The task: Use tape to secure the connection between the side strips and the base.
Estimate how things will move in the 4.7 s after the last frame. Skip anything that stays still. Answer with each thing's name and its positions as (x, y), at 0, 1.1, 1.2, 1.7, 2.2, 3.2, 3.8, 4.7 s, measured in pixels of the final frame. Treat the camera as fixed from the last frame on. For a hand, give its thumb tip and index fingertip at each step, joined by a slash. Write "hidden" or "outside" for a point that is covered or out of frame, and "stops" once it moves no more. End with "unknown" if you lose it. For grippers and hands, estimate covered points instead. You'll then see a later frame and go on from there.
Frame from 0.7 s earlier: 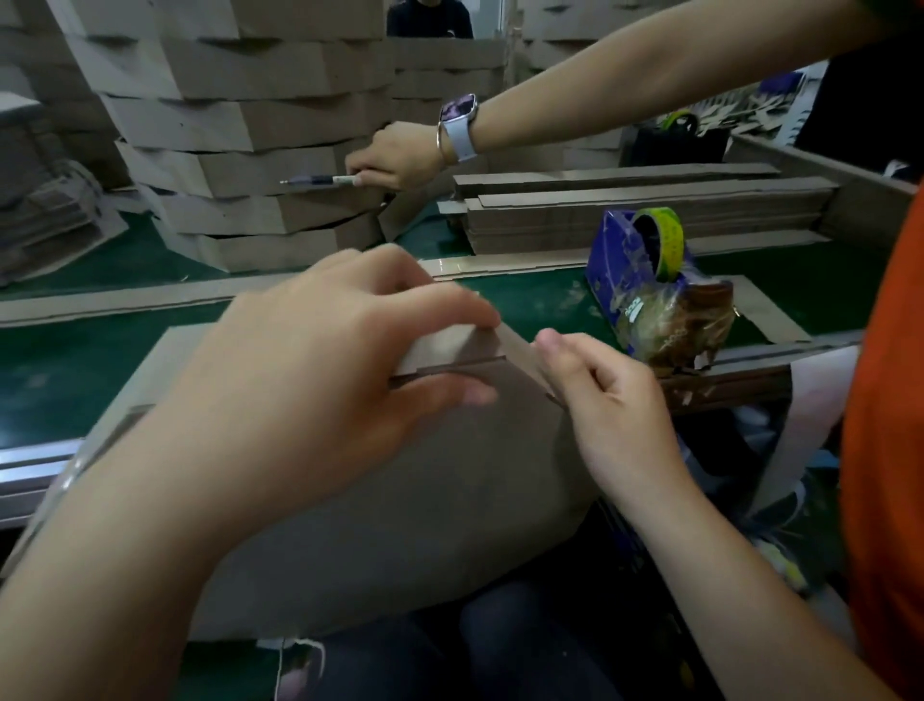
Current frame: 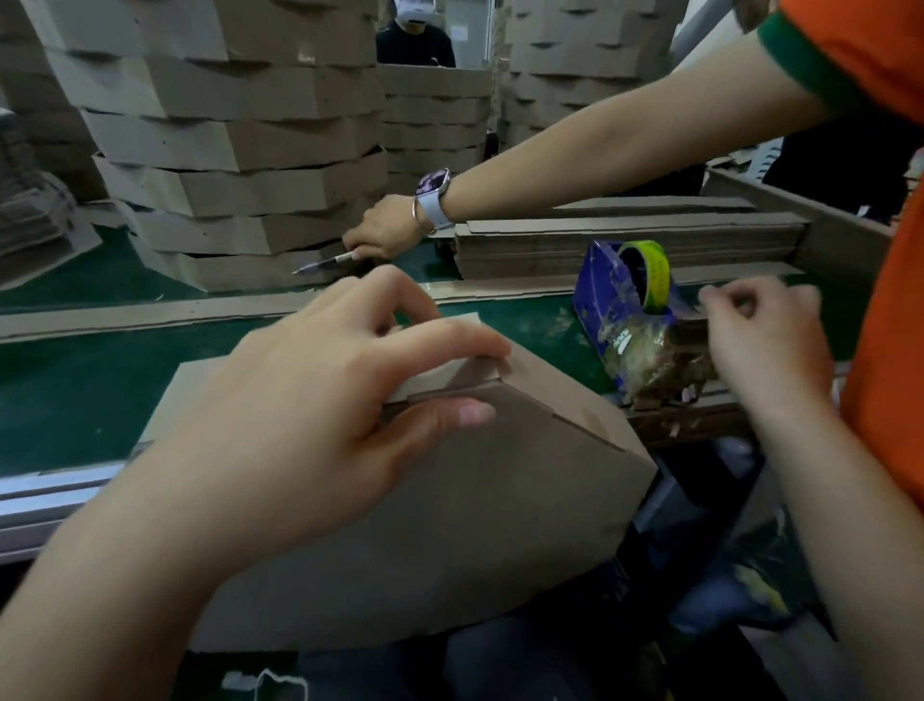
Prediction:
octagonal cardboard box: (383, 484) (409, 475) (415, 472) (420, 470) (417, 474) (413, 476) (421, 467) (428, 464)
piece of clear tape: hidden (732, 377) (733, 359) (518, 365) (523, 371) (527, 369) (524, 367) (519, 367)
left hand: (493, 405)/(515, 344) (520, 405)/(516, 324) (525, 410)/(502, 331) (543, 421)/(463, 346) (513, 426)/(518, 377) (505, 412)/(492, 393) (513, 413)/(491, 386) (522, 419)/(470, 378)
right hand: (704, 286)/(708, 302) (736, 380)/(734, 385) (736, 359)/(737, 364) (547, 363)/(560, 386) (551, 376)/(563, 391) (630, 400)/(641, 397) (694, 292)/(697, 295) (596, 277)/(606, 304)

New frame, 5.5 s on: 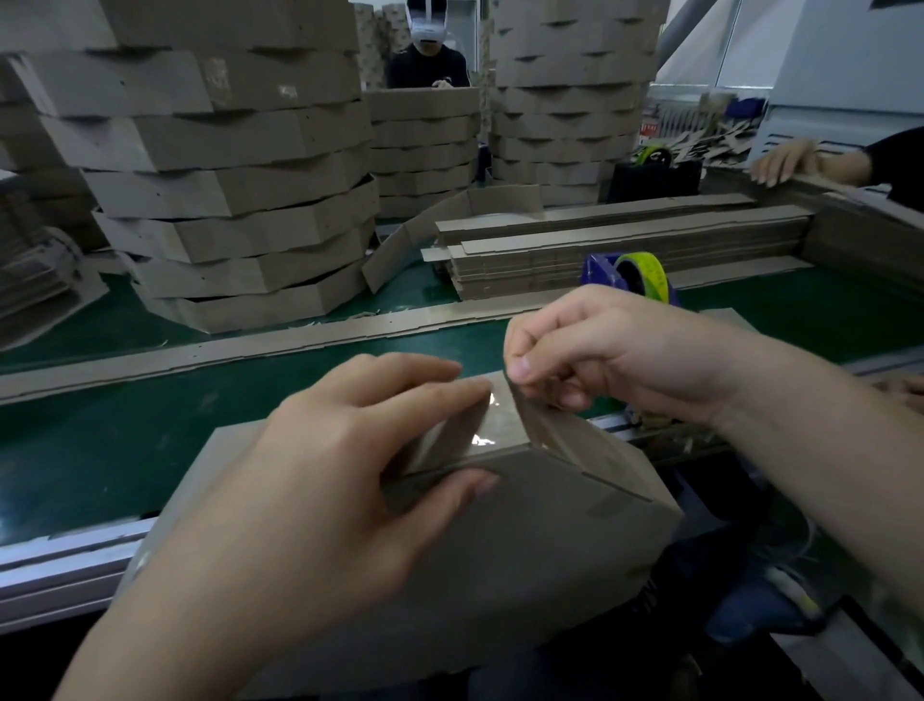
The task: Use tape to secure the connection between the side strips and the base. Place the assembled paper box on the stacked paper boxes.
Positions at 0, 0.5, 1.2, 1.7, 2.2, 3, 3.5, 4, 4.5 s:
octagonal cardboard box: (401, 538) (399, 544) (387, 535) (372, 524) hidden hidden hidden outside outside
piece of clear tape: (497, 432) (493, 443) (479, 435) (471, 356) hidden hidden hidden hidden hidden
piece of clear tape: (500, 393) (495, 402) (479, 398) (465, 315) hidden hidden hidden hidden hidden
left hand: (497, 479)/(494, 396) (481, 486)/(476, 413) (470, 477)/(472, 405) (462, 474)/(420, 296) unknown
right hand: (503, 390)/(531, 406) (480, 391)/(554, 427) (479, 389)/(493, 406) (494, 270)/(455, 321) unknown

